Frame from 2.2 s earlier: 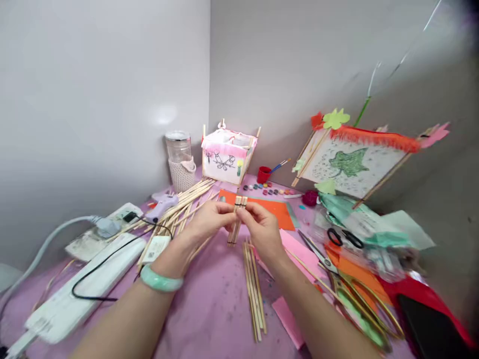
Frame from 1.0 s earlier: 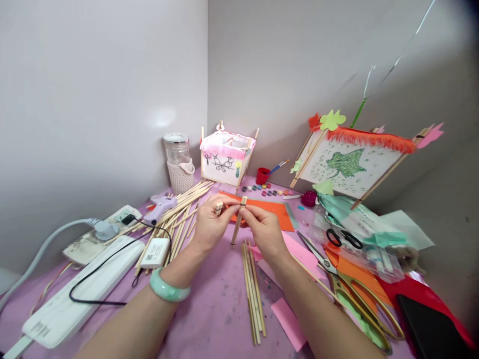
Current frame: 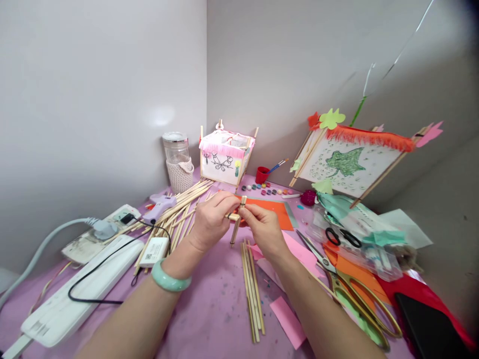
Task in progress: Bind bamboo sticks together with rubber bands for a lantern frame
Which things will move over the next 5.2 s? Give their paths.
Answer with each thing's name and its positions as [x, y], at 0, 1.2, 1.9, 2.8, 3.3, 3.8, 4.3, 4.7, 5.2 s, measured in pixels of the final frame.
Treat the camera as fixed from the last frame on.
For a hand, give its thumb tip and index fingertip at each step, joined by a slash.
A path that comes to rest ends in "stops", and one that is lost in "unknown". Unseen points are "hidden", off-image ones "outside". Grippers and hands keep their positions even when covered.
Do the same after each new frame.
left hand: [233, 207]/[242, 206] [239, 204]/[240, 205] [250, 214]/[248, 217] [248, 211]/[247, 215] [244, 207]/[245, 204] [250, 212]/[251, 209] [244, 212]/[247, 211] [246, 214]/[251, 215] [242, 214]/[247, 213]
right hand: [239, 209]/[233, 211] [239, 223]/[234, 219] [412, 339]/[463, 345] [417, 340]/[473, 358] outside [406, 329]/[394, 315] [240, 241]/[238, 233] [229, 238]/[226, 243] [229, 240]/[227, 245]

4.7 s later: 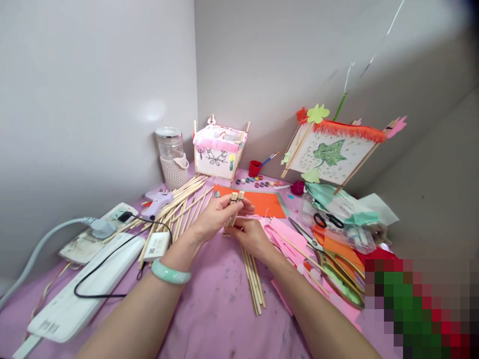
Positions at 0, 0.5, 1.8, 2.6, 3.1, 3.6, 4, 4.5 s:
bundle of bamboo sticks banded at both ends: [233, 214] [234, 213] [232, 214] [224, 223] [222, 225] stops
left hand: [246, 204]/[249, 205] [241, 204]/[245, 204] [243, 204]/[245, 205] [231, 201]/[234, 203] [234, 204]/[235, 207] [236, 205]/[237, 208] [235, 205]/[234, 209] [238, 210]/[234, 215]
right hand: [229, 229]/[226, 233] [228, 230]/[227, 235] [229, 231]/[230, 238] [255, 231]/[257, 239] [260, 246]/[262, 234] [242, 258]/[245, 243] [250, 249]/[241, 243] [252, 245]/[247, 239]

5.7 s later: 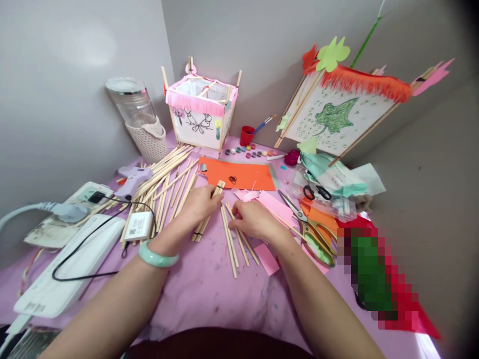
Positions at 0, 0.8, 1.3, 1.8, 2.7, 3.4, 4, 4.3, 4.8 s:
bundle of bamboo sticks banded at both ends: [208, 212] [199, 220] [190, 228] stops
pair of bamboo sticks: [245, 242] [239, 247] [224, 208] [222, 199] [231, 200] [230, 192] [237, 180] [239, 179] [234, 163]
left hand: [221, 194]/[218, 197] [214, 192]/[211, 191] [228, 184]/[232, 187] [236, 181]/[240, 182] [236, 172]/[233, 178] [236, 170]/[241, 170] [241, 175]/[246, 177] [242, 179]/[245, 180] [234, 176]/[237, 179]
right hand: [232, 224]/[236, 217] [237, 221]/[234, 215] [235, 200]/[231, 200] [234, 195]/[232, 200] [227, 198]/[233, 206] [228, 200]/[234, 207] [232, 194]/[231, 201] [232, 194]/[231, 202] [242, 176]/[239, 179]

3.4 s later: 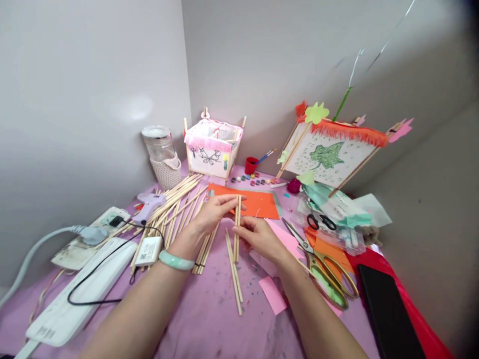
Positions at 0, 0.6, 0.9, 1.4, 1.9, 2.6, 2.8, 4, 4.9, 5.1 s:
pair of bamboo sticks: [237, 228] [240, 219] [240, 218] [237, 212] [228, 206] [234, 213] [234, 212] [222, 212] [235, 220] [241, 219]
black rubber band: hidden hidden hidden hidden hidden [247, 207] [246, 206] [242, 209] [263, 208] [261, 207]
left hand: [241, 201]/[246, 200] [246, 206]/[250, 207] [247, 210]/[249, 210] [239, 206]/[243, 209] [233, 199]/[237, 203] [237, 205]/[242, 204] [238, 203]/[242, 204] [244, 204]/[240, 210] [245, 205]/[252, 214] [250, 210]/[254, 220]
right hand: [234, 229]/[239, 236] [237, 222]/[237, 229] [238, 223]/[236, 230] [247, 204]/[244, 207] [239, 206]/[241, 209] [249, 203]/[247, 204] [249, 204]/[249, 206] [244, 208]/[247, 212] [260, 205]/[261, 210] [258, 213]/[259, 207]

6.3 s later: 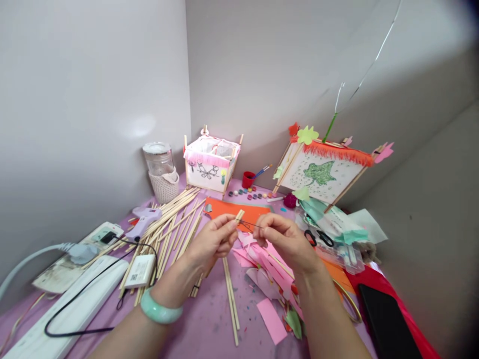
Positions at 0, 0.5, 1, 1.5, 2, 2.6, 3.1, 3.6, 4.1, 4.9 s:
pair of bamboo sticks: [228, 234] [231, 238] [239, 245] [230, 232] [226, 231] [230, 230] [238, 241] [229, 237] [223, 238] [219, 249]
black rubber band: [248, 223] [244, 232] [248, 242] [238, 223] [237, 218] [240, 219] [247, 238] [239, 226] [231, 213] [228, 213]
left hand: [239, 221]/[239, 225] [246, 235]/[251, 237] [249, 243]/[252, 240] [240, 224]/[245, 221] [235, 220]/[241, 219] [237, 221]/[245, 216] [247, 240]/[247, 240] [241, 232]/[245, 230] [232, 217]/[234, 210] [224, 209]/[231, 216]
right hand: [260, 229]/[263, 236] [248, 230]/[247, 237] [256, 233]/[264, 241] [241, 231]/[241, 236] [245, 225]/[245, 229] [253, 223]/[253, 229] [254, 233]/[258, 239] [244, 228]/[241, 232] [240, 227]/[240, 236] [210, 255]/[218, 267]

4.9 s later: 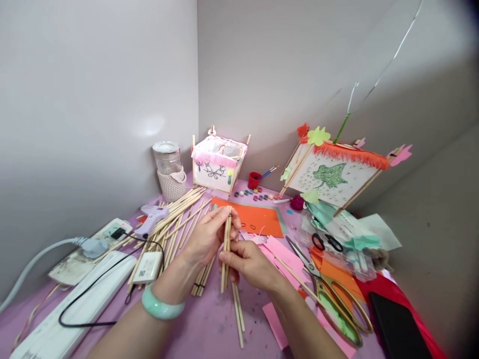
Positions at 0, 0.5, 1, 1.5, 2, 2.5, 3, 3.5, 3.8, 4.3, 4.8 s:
pair of bamboo sticks: [226, 249] [231, 246] [228, 248] [230, 248] [230, 246] [232, 239] [230, 242] [231, 223] [226, 223] [230, 222] [230, 221]
black rubber band: [236, 213] [234, 213] [232, 213] [230, 214] [232, 215] [233, 215] [231, 205] [228, 194] [220, 195] [225, 193] [225, 194]
left hand: [232, 209]/[238, 216] [237, 216]/[246, 218] [234, 215]/[240, 201] [237, 217]/[243, 208] [234, 212]/[240, 216] [234, 213]/[244, 212] [233, 211]/[242, 214] [234, 213]/[237, 212] [230, 211]/[232, 212] [237, 216]/[237, 220] [236, 216]/[238, 220]
right hand: [217, 255]/[224, 267] [223, 252]/[228, 264] [221, 255]/[226, 266] [222, 256]/[227, 266] [222, 254]/[226, 263] [226, 246]/[228, 257] [223, 249]/[228, 261] [231, 239]/[230, 253] stops

